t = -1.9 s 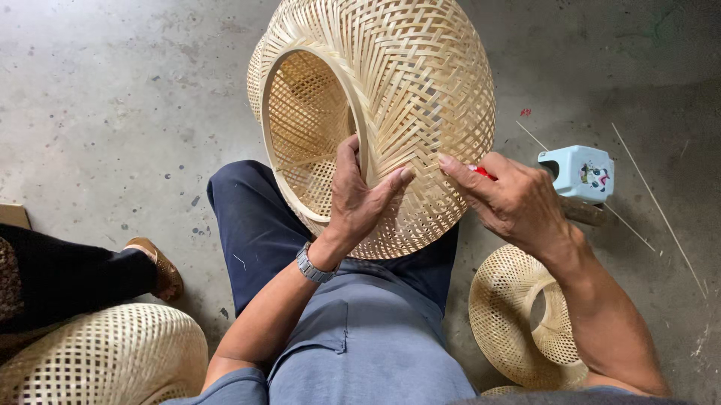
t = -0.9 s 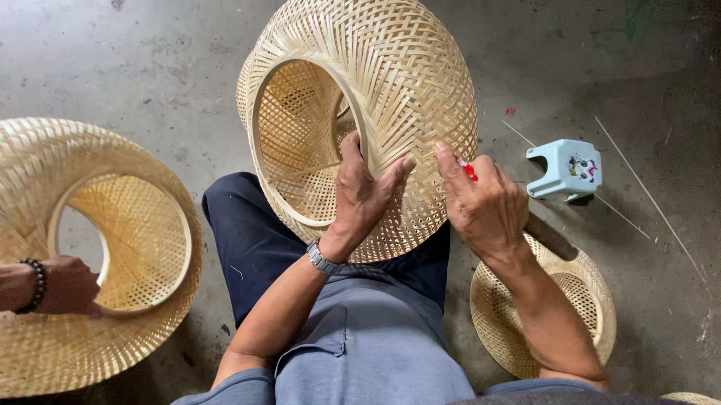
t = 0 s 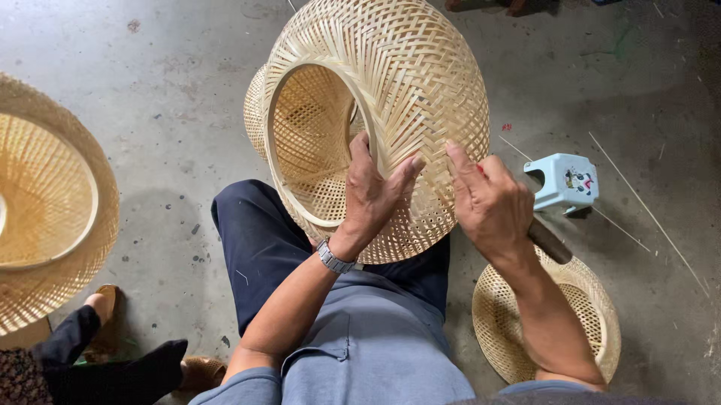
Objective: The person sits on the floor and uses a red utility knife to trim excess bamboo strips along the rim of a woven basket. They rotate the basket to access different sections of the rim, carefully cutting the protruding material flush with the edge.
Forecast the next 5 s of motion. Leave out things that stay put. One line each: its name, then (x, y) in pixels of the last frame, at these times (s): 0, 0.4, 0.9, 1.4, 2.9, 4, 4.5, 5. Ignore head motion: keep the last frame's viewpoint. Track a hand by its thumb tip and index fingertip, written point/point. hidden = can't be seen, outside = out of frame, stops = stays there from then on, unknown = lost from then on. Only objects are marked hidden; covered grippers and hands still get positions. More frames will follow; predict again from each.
large woven bamboo basket: (377, 126) (373, 123) (381, 124) (386, 110) (364, 109) (352, 109) (363, 101) (352, 98)
red knife with wooden handle: (514, 208) (510, 205) (521, 197) (522, 203) (552, 180) (483, 205) (507, 200) (508, 201)
left hand: (418, 160)/(380, 129) (418, 160)/(379, 128) (414, 164)/(381, 134) (400, 164)/(369, 125) (407, 159)/(370, 118) (410, 145)/(371, 116) (410, 155)/(369, 116) (411, 159)/(363, 120)
right hand: (454, 172)/(449, 141) (454, 175)/(450, 144) (467, 181)/(482, 123) (464, 185)/(489, 128) (463, 165)/(441, 143) (431, 178)/(417, 148) (444, 181)/(466, 123) (442, 179)/(467, 121)

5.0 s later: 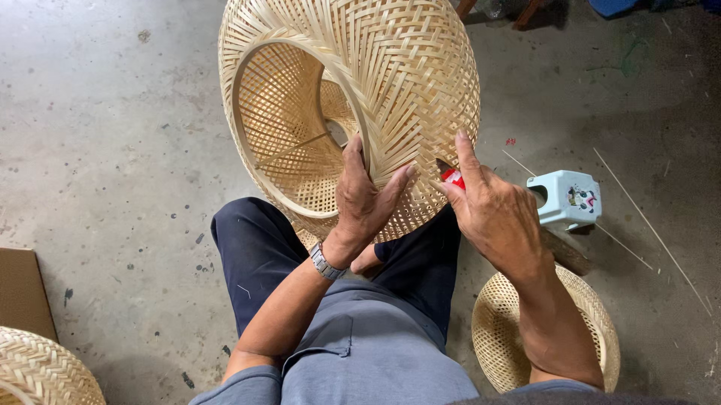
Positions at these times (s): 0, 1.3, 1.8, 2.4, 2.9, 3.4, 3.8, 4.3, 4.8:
large woven bamboo basket: (351, 108) (372, 116) (385, 115) (376, 115) (380, 117) (369, 117) (369, 121) (387, 122) (382, 123)
red knife with wooden handle: (507, 214) (522, 205) (509, 223) (503, 221) (501, 213) (497, 218) (514, 205) (531, 215) (532, 212)
left hand: (409, 169)/(362, 130) (406, 171)/(370, 136) (404, 172)/(371, 134) (404, 172)/(366, 135) (398, 170)/(365, 134) (402, 166)/(364, 132) (389, 166)/(355, 133) (375, 167)/(352, 135) (393, 175)/(360, 136)
right hand: (441, 190)/(466, 133) (487, 165)/(494, 134) (446, 201)/(464, 147) (435, 196)/(431, 158) (445, 191)/(461, 138) (432, 185)/(434, 152) (471, 171)/(477, 132) (455, 187)/(472, 188) (442, 201)/(469, 195)

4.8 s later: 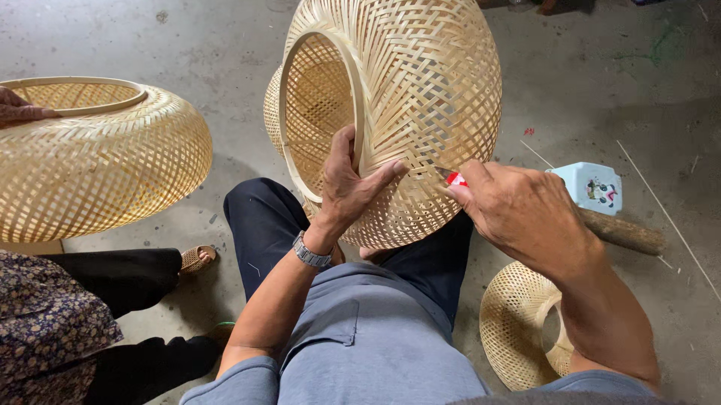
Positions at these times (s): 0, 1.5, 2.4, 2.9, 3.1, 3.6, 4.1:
large woven bamboo basket: (392, 113) (372, 118) (387, 127) (395, 129) (391, 129) (394, 126) (370, 135)
red knife with wooden handle: (546, 208) (502, 210) (514, 213) (496, 201) (494, 199) (511, 206) (497, 229)
left hand: (402, 167)/(369, 126) (402, 158)/(364, 128) (392, 167)/(366, 139) (398, 172)/(374, 135) (401, 173)/(375, 137) (408, 175)/(380, 146) (401, 174)/(381, 153)
right hand: (451, 194)/(480, 189) (446, 188)/(429, 150) (480, 182)/(493, 155) (440, 189)/(447, 162) (438, 186)/(444, 163) (473, 181)/(487, 155) (463, 198)/(482, 157)

